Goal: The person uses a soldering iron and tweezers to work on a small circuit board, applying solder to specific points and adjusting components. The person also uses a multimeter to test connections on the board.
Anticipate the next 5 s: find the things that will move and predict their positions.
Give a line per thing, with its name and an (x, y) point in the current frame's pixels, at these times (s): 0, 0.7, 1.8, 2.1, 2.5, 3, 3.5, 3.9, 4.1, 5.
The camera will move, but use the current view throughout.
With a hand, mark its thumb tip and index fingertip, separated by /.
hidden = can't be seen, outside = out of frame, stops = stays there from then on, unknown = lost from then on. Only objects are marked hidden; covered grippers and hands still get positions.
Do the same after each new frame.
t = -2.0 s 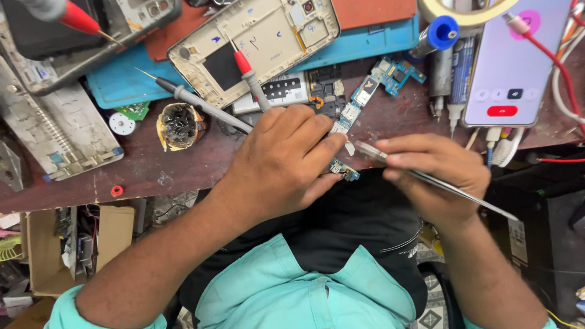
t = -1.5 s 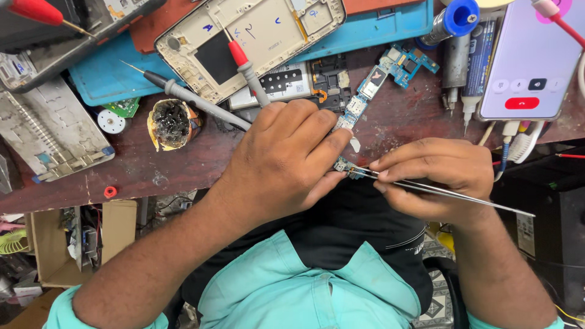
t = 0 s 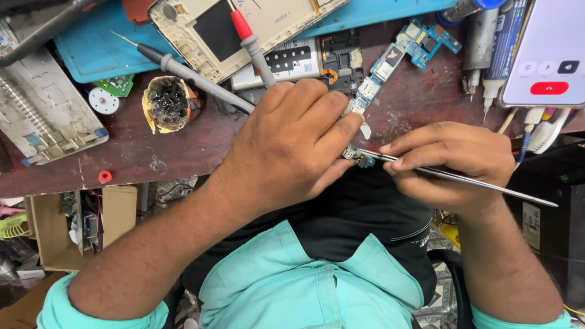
metal tweezers: (455, 177) (488, 149) (455, 152) (459, 141) (463, 145) (395, 151) (425, 148) (433, 142) (422, 143) (411, 132)
narrow blue phone circuit board: (371, 88) (371, 82) (374, 75) (374, 76) (378, 58) (362, 44) stops
left hand: (344, 166)/(357, 121) (345, 170)/(358, 119) (345, 169)/(356, 126) (343, 168)/(354, 128) (329, 129)/(334, 111) (306, 103)/(305, 84) (300, 101)/(296, 96) (302, 100)/(297, 91) (301, 99)/(299, 88) (306, 98)/(308, 81)
right hand: (384, 162)/(401, 161) (425, 131)/(442, 117) (401, 134)/(407, 129) (412, 121)/(414, 109) (434, 117)/(421, 107) (363, 131)/(391, 135) (382, 124)/(414, 134) (391, 113)/(417, 125) (383, 122)/(412, 131) (377, 109)/(407, 118)

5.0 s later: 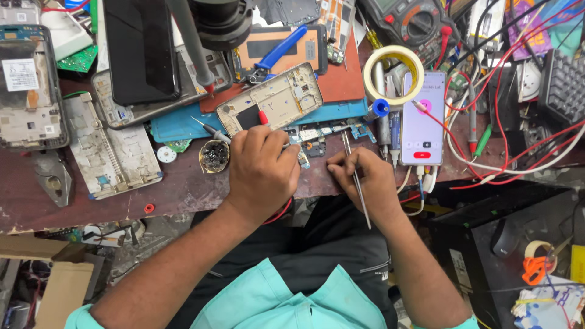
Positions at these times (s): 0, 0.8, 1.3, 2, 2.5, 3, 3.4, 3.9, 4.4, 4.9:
metal tweezers: (356, 180) (389, 189) (384, 190) (410, 182) (422, 187) (438, 193) (410, 187) (395, 169) (397, 166) (373, 166)
small whitish scrap: hidden hidden (339, 181) hidden hidden hidden (140, 237) outside hidden hidden
left hand: (295, 156)/(297, 146) (359, 206)/(342, 184) (342, 190)/(335, 175) (327, 178)/(316, 174) (319, 170)/(311, 167) (321, 176)/(313, 174) (147, 244)/(129, 248) outside outside (232, 303)/(245, 295)
right hand: (335, 167)/(353, 171) (355, 177)/(384, 175) (350, 179)/(378, 176) (377, 161)/(407, 166) (387, 161)/(418, 166) (402, 165)/(435, 170) (377, 164)/(407, 169) (361, 148)/(390, 154) (365, 145)/(392, 152) (348, 147)/(368, 156)

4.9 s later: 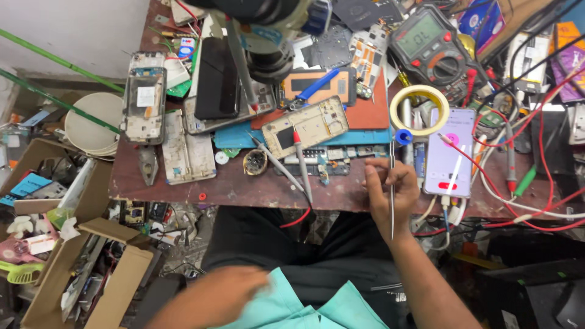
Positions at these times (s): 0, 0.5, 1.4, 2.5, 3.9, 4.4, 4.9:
metal tweezers: (392, 189) (384, 202) (382, 200) (377, 202) (422, 198) (416, 202) (395, 198)
left hand: (252, 295)/(264, 291) (300, 312)/(306, 312) (319, 292)/(319, 289) (321, 289)/(319, 287) (348, 190)/(355, 178) (366, 173)/(363, 171) (362, 173)/(362, 168)
right hand: (370, 169)/(388, 179) (364, 177)/(381, 189) (363, 178)/(379, 190) (356, 183)/(375, 194) (414, 172)/(411, 163) (413, 179)/(412, 173) (365, 183)/(385, 182)

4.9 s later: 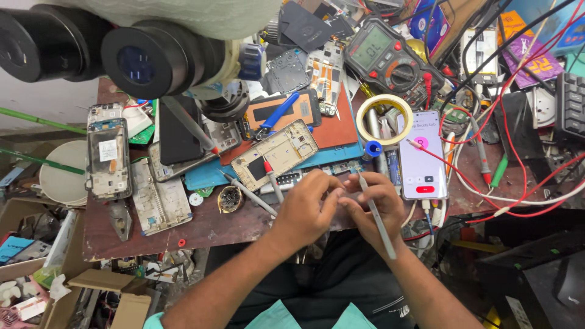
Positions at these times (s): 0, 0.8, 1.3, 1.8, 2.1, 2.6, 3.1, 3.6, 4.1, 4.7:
left hand: (338, 193)/(337, 188) (343, 184)/(343, 183) (343, 186)/(344, 183) (340, 185)/(337, 187) (339, 186)/(336, 186) (346, 187)/(341, 184) (337, 190)/(335, 187) (332, 192)/(336, 187) (335, 188)/(339, 182) (335, 180)/(335, 182)
right hand: (344, 201)/(363, 197) (353, 192)/(366, 198) (351, 191)/(364, 201) (347, 193)/(362, 202) (346, 196)/(360, 202) (352, 192)/(364, 202) (345, 192)/(355, 200) (343, 191)/(353, 198) (346, 190)/(355, 199) (356, 184)/(364, 193)

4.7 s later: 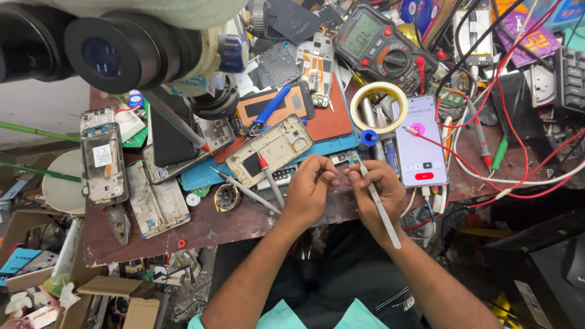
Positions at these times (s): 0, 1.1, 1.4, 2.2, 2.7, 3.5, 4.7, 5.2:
metal tweezers: (378, 201) (379, 202) (378, 203) (376, 202) (388, 199) (380, 212) (344, 206) (341, 207)
left hand: (332, 172)/(332, 174) (343, 181)/(348, 174) (344, 179)/(347, 173) (340, 175)/(340, 174) (331, 110)/(333, 102) (262, 193)/(266, 182) (301, 201)/(285, 174) (299, 199)/(286, 176)
right hand: (354, 175)/(362, 183) (352, 181)/(363, 187) (352, 181)/(365, 188) (348, 182)/(362, 188) (365, 175)/(376, 181) (370, 187)/(359, 175) (315, 196)/(319, 189) (314, 197)/(317, 190)

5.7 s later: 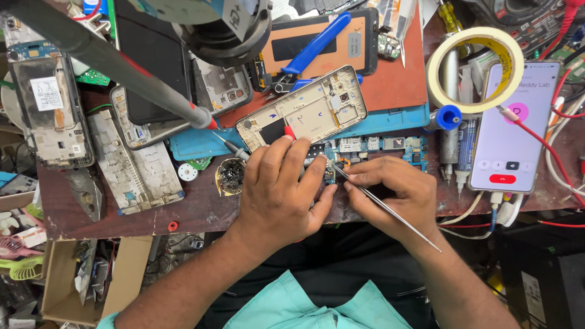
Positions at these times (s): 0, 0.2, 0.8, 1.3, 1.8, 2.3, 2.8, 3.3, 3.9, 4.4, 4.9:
metal tweezers: (387, 208) (387, 209) (392, 208) (393, 206) (394, 203) (392, 204) (390, 203) (392, 203) (403, 199) (404, 189) (432, 195)
left hand: (331, 187)/(319, 158) (331, 188)/(320, 159) (331, 187)/(319, 158) (331, 187)/(319, 158) (331, 188)/(320, 158) (329, 188)/(319, 158) (331, 188)/(319, 158) (331, 188)/(319, 158) (336, 190)/(317, 160) (329, 175)/(337, 162) (328, 174)/(324, 172)
right hand: (349, 187)/(355, 178) (348, 187)/(354, 179) (354, 185)/(360, 179) (352, 185)/(359, 178) (355, 182)/(359, 176) (355, 186)/(360, 177) (352, 184)/(357, 177) (353, 183)/(360, 176) (367, 174)/(373, 168) (369, 161)/(374, 152) (421, 156)/(408, 138)

